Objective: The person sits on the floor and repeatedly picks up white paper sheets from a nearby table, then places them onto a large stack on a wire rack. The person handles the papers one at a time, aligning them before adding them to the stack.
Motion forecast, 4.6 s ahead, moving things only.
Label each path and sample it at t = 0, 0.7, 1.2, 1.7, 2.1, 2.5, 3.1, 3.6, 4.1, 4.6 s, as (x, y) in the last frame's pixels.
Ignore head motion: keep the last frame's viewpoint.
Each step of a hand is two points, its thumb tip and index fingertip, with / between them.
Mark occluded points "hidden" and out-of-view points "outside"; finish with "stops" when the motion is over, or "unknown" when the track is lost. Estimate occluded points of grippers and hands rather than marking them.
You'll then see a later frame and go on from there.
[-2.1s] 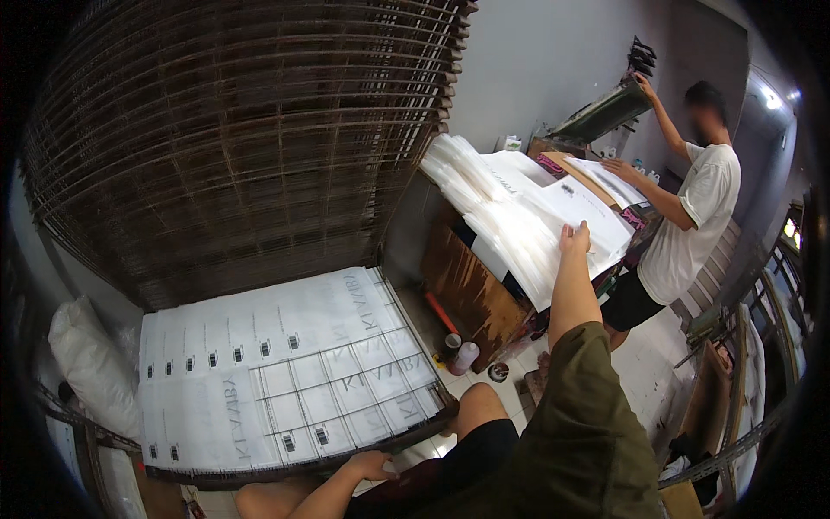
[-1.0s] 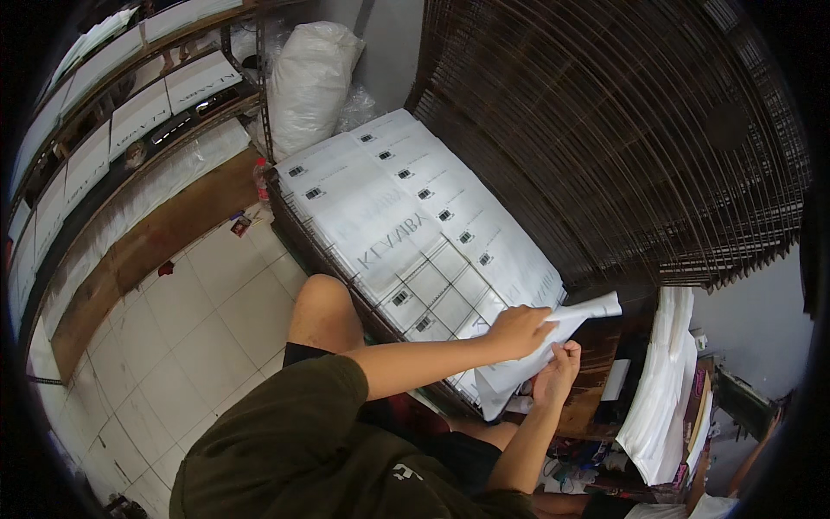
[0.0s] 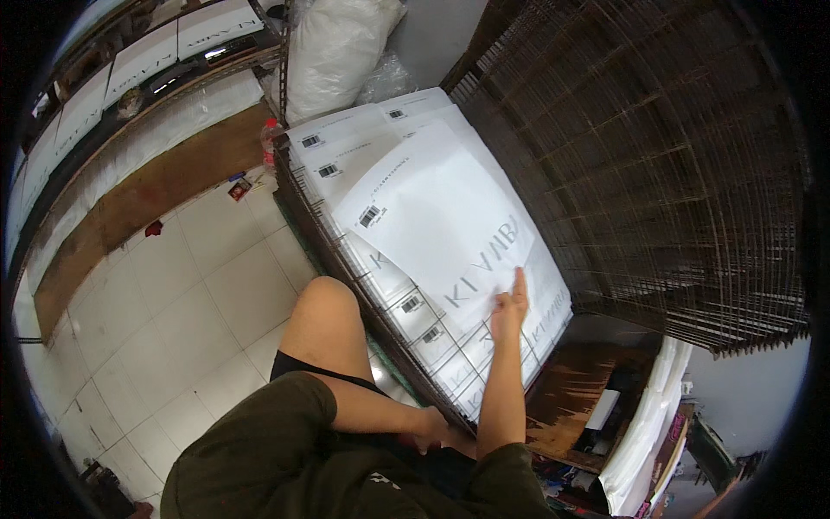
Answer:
white printed paper sheet: (441, 223) (395, 244) (393, 243) (376, 248) (362, 204) stops
left hand: (418, 454)/(436, 441) (420, 458)/(460, 439) (421, 458)/(455, 441) (408, 458)/(444, 447) (404, 457)/(425, 442) (404, 451)/(414, 435) (406, 448)/(415, 431) stops
right hand: (498, 299)/(517, 268) (438, 303)/(460, 283) (436, 301)/(460, 281) (431, 304)/(452, 288) (492, 353)/(512, 341) (501, 443)/(509, 443) (499, 440)/(499, 441) (500, 440)/(501, 442) (513, 435)/(518, 433) (674, 472)/(660, 478)

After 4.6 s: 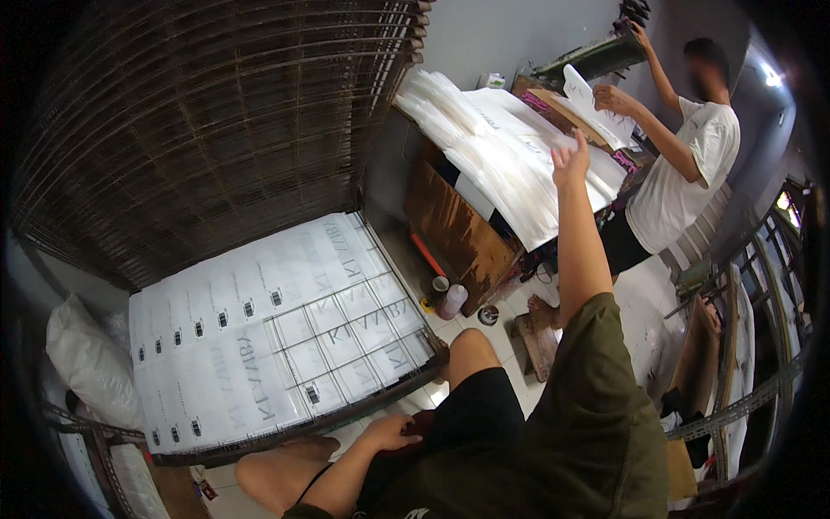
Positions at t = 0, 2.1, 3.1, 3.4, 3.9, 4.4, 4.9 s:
white printed paper sheet: (597, 110) (209, 371) (263, 381) (265, 379) (257, 377) stops
left hand: (421, 440)/(411, 424) (430, 445)/(428, 421) (433, 444)/(433, 421) (432, 447)/(433, 423) (431, 447)/(418, 438) (424, 444)/(412, 430) (422, 442)/(411, 426)
right hand: (576, 131)/(580, 146) (275, 299)/(248, 268) (319, 357)/(308, 333) (319, 357)/(307, 331) (353, 352)/(344, 330) (473, 339)/(476, 328) (464, 347)/(464, 337)

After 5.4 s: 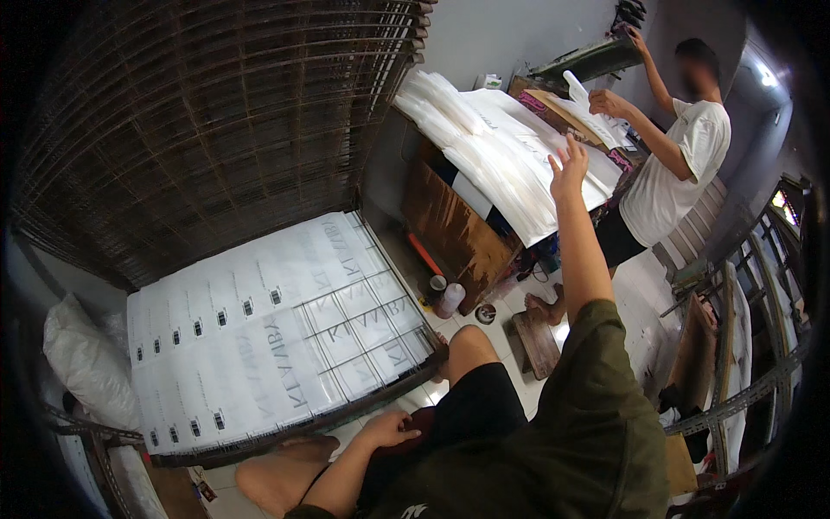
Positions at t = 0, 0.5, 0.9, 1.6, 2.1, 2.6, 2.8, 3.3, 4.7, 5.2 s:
white printed paper sheet: (591, 112) (578, 171) (495, 147) (334, 328) (266, 393) (265, 349) (285, 363) (295, 369) (282, 367) (282, 367)
left hand: (419, 435)/(408, 422) (421, 431)/(410, 419) (419, 351)/(398, 316) (332, 293)/(337, 303) (435, 444)/(416, 440) (433, 438)/(419, 434) (437, 444)/(428, 434) (442, 441)/(430, 435) (438, 443)/(421, 442) (432, 435)/(412, 436)
right hand: (568, 138)/(575, 144) (580, 158)/(573, 166) (544, 138)/(539, 131) (380, 293)/(383, 278) (302, 333)/(247, 341) (352, 313)/(331, 285) (359, 344)/(345, 319) (361, 355)/(347, 332) (364, 355)/(355, 334) (446, 281)/(446, 257)

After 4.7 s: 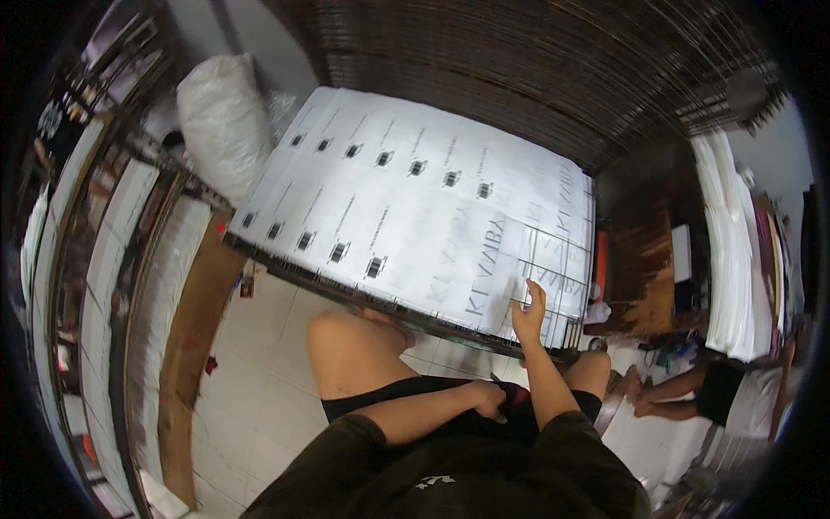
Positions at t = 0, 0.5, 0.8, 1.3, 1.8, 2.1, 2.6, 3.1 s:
white printed paper sheet: hidden (792, 291) (792, 291) (759, 293) (749, 236) (646, 235) (582, 319) (540, 240)
left hand: (502, 423)/(488, 409) (506, 414)/(488, 399) (501, 404)/(484, 392) (503, 402)/(483, 392) (619, 343)/(634, 302) (665, 284)/(667, 269) (572, 323)/(545, 327) (510, 415)/(485, 403)
right hand: (518, 304)/(528, 281) (647, 314)/(662, 296) (770, 308)/(770, 305) (767, 297)/(758, 298) (782, 262)/(775, 246) (732, 255)/(707, 240) (641, 285)/(644, 238) (643, 251)/(634, 198)

